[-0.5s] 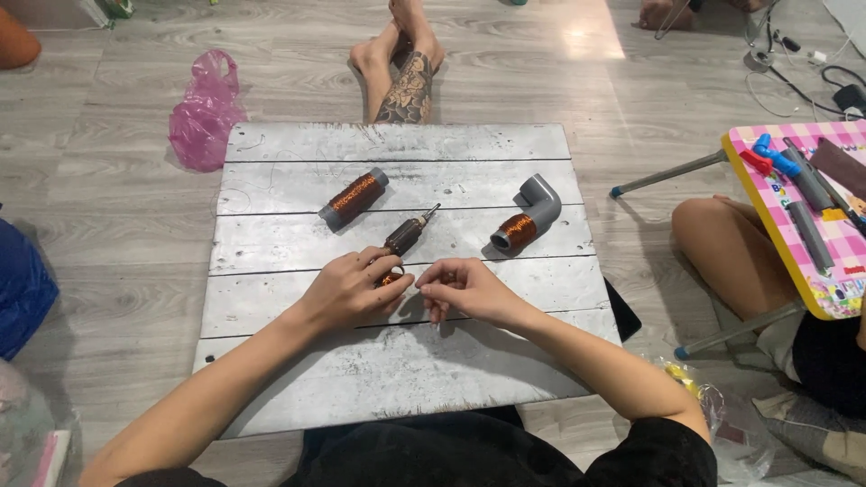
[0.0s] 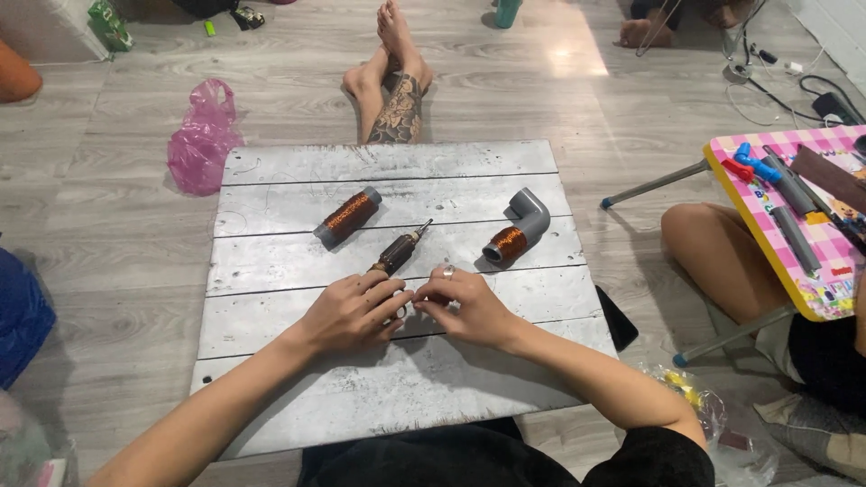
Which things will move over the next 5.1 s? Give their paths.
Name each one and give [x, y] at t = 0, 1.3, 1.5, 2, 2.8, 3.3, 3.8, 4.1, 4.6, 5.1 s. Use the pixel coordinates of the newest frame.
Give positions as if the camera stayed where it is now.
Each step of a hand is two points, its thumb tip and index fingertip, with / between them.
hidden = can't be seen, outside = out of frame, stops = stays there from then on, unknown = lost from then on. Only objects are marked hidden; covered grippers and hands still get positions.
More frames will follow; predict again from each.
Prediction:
metal ring wheel wound with copper wire: [398, 306] [390, 303] [391, 305] [386, 316] [393, 332] [406, 306] [401, 290] [371, 275] [366, 288] [366, 291]
left hand: [402, 316]/[413, 293] [412, 327]/[425, 302] [418, 328]/[425, 307] [412, 324]/[402, 298] [402, 336]/[418, 300] [402, 339]/[409, 282] [410, 311]/[402, 260] [388, 289]/[362, 246] [382, 302]/[360, 264] [378, 307]/[368, 276]
right hand: [419, 303]/[415, 302] [415, 307]/[423, 312] [408, 312]/[424, 319] [406, 325]/[408, 325] [415, 313]/[410, 318] [421, 310]/[417, 308] [420, 291]/[425, 293] [425, 283]/[422, 284] [423, 264]/[425, 269] [409, 278]/[414, 280]

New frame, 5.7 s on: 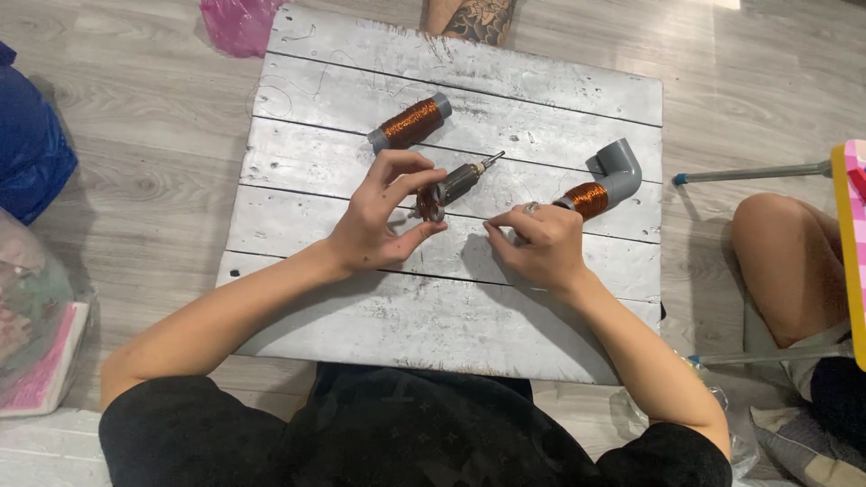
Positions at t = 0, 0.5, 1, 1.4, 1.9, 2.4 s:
metal ring wheel wound with copper wire: [430, 204] [432, 192] [433, 194] [430, 198] [458, 215] [489, 247]
left hand: [447, 221]/[448, 172] [453, 213]/[440, 174] [455, 210]/[442, 172] [453, 211]/[434, 186] [466, 232]/[471, 206] [476, 257]/[505, 229]
right hand: [491, 222]/[496, 225] [474, 255]/[475, 262] [466, 262]/[469, 273] [468, 264]/[468, 273] [481, 272]/[478, 280] [524, 221]/[519, 226]

